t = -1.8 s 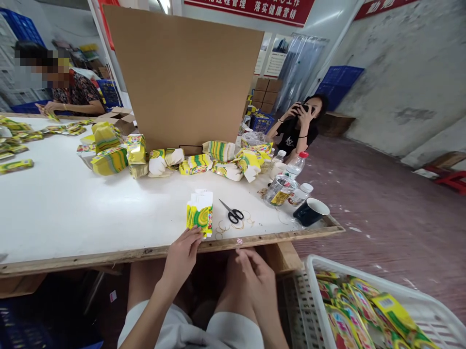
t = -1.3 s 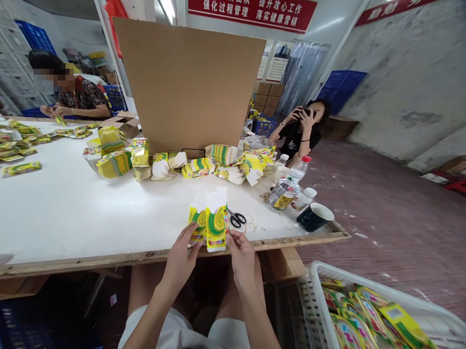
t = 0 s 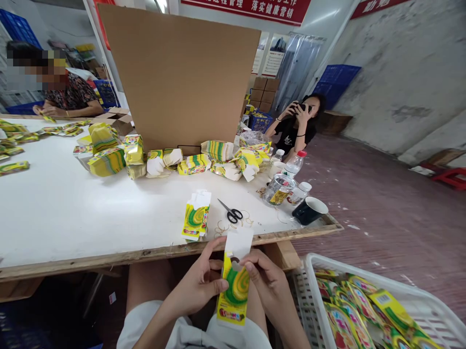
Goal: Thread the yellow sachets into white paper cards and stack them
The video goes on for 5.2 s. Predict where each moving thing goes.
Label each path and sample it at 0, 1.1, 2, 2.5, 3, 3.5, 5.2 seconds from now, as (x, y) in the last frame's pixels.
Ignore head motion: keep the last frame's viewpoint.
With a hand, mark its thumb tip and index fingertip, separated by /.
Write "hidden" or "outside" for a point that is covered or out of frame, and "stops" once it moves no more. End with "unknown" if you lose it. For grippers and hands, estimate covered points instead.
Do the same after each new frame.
yellow-green paper carton: (196, 215) (198, 213) (225, 273) (220, 270) (221, 277) (228, 261) (300, 278)
left hand: (233, 285)/(229, 242) (201, 240)/(204, 222) (219, 261)/(234, 255) (218, 256)/(228, 253) (226, 263)/(236, 266) (225, 262)/(218, 236) (225, 260)/(224, 234)

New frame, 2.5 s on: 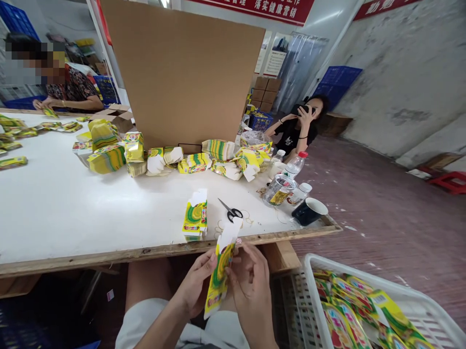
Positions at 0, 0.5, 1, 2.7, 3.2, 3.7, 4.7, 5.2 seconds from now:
yellow-green paper carton: (221, 269) (223, 277) (229, 261) (301, 278) hidden hidden hidden hidden
yellow-green paper carton: (195, 213) (195, 213) (195, 213) (195, 213) (204, 215) (217, 254) (225, 256) (238, 283)
left hand: (219, 256)/(229, 253) (227, 263)/(236, 266) (226, 261)/(218, 235) (225, 259)/(225, 233) (204, 242)/(208, 231) (211, 247)/(218, 234) (223, 258)/(212, 231) (237, 289)/(232, 247)
right hand: (231, 266)/(238, 246) (243, 258)/(243, 252) (232, 266)/(231, 258) (308, 279)/(303, 268) (238, 247)/(235, 244) (228, 257)/(228, 249) (230, 266)/(232, 261) (249, 266)/(244, 267)

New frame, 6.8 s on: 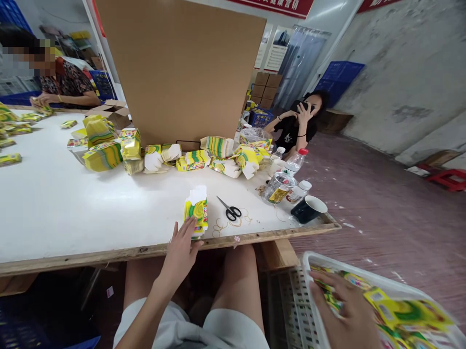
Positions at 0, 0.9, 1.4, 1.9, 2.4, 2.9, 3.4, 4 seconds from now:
yellow-green paper carton: (417, 313) (394, 290) (394, 290) (394, 290) (394, 290) (394, 290) (394, 290) hidden
yellow-green paper carton: (197, 209) (215, 249) (216, 250) (226, 254) (237, 279) (233, 272) (244, 283) (383, 288)
left hand: (199, 238)/(200, 218) (210, 252)/(219, 240) (213, 244)/(216, 237) (220, 257)/(210, 228) (230, 280)/(225, 242) (230, 271)/(233, 242) (240, 279)/(238, 250) (232, 265)/(232, 250)
right hand: (302, 277)/(298, 270) (223, 254)/(223, 244) (221, 258)/(220, 260) (236, 253)/(238, 231) (246, 257)/(242, 258) (238, 257)/(237, 241) (245, 259)/(240, 248) (347, 272)/(351, 265)

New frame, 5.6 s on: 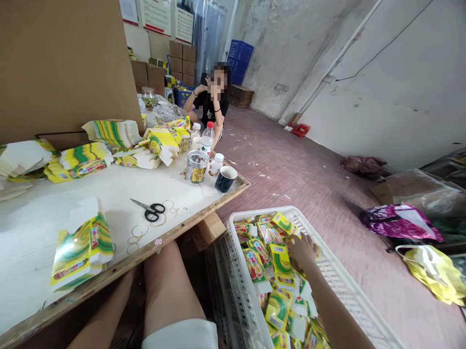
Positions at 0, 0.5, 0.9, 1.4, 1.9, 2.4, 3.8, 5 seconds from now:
yellow-green paper carton: (77, 248) (77, 248) (77, 248) (77, 248) (79, 240) (77, 307) (108, 321) hidden
right hand: (284, 237)/(284, 236) (276, 247)/(277, 244) (277, 248)/(277, 243) (274, 250)/(279, 241) (130, 253)/(130, 247) (90, 296)/(103, 284) (123, 287)/(122, 268) (128, 267)/(130, 264)

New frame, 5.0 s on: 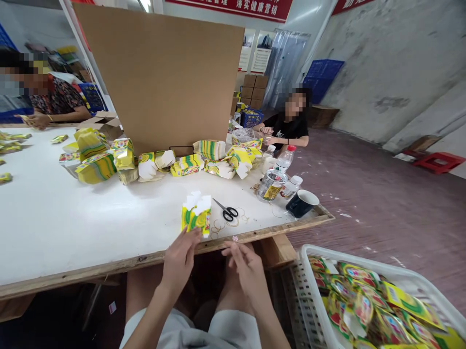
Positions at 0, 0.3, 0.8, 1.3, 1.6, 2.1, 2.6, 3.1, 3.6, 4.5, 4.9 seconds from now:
yellow-green paper carton: (198, 215) (223, 232) (215, 261) (215, 261) (220, 256) (227, 283) (228, 278) (234, 288) hidden hidden hidden
yellow-green paper carton: hidden (177, 215) (177, 215) (177, 215) (177, 215) (177, 215) (177, 215) (177, 215) (181, 212) (225, 262) (217, 272)
left hand: (199, 243)/(208, 237) (220, 270)/(229, 258) (210, 260)/(222, 253) (212, 262)/(221, 251) (217, 255)/(211, 240) (223, 279)/(220, 259) (227, 275)/(226, 250) (235, 283)/(234, 255) (177, 217)/(171, 209) (220, 269)/(223, 270) (219, 272)/(229, 266)
right hand: (233, 243)/(226, 243) (235, 250)/(233, 247) (229, 265)/(227, 260) (229, 265)/(226, 261) (227, 265)/(227, 268) (236, 266)/(233, 254) (244, 259)/(239, 248) (234, 262)/(230, 252) (329, 285)/(331, 276) (224, 265)/(227, 252) (231, 271)/(237, 251)

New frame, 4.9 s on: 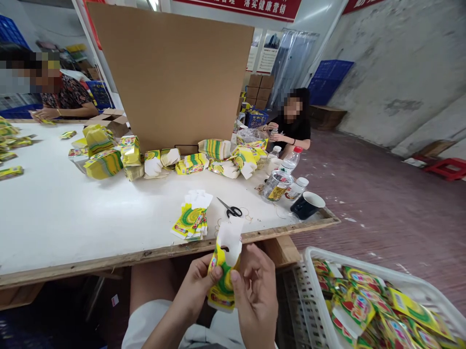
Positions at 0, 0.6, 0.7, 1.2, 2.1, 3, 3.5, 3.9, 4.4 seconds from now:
yellow-green paper carton: (225, 269) (225, 267) (224, 271) (234, 282) (235, 282) hidden hidden hidden hidden
yellow-green paper carton: (190, 216) (190, 216) (190, 216) (190, 216) (190, 216) (189, 214) (227, 253) (233, 255) (233, 260)
left hand: (225, 270)/(235, 264) (223, 257)/(226, 253) (222, 257)/(225, 257) (230, 282)/(228, 255) (233, 275)/(234, 251) (182, 223)/(178, 216) (224, 265)/(228, 269) (229, 268)/(229, 277) (232, 275)/(232, 285)
right hand: (236, 269)/(243, 250) (234, 266)/(232, 263) (234, 266)/(232, 268) (244, 269)/(238, 261) (238, 268)/(237, 251) (318, 277)/(317, 268) (233, 264)/(237, 243) (235, 265)/(241, 242) (241, 261)/(245, 241)

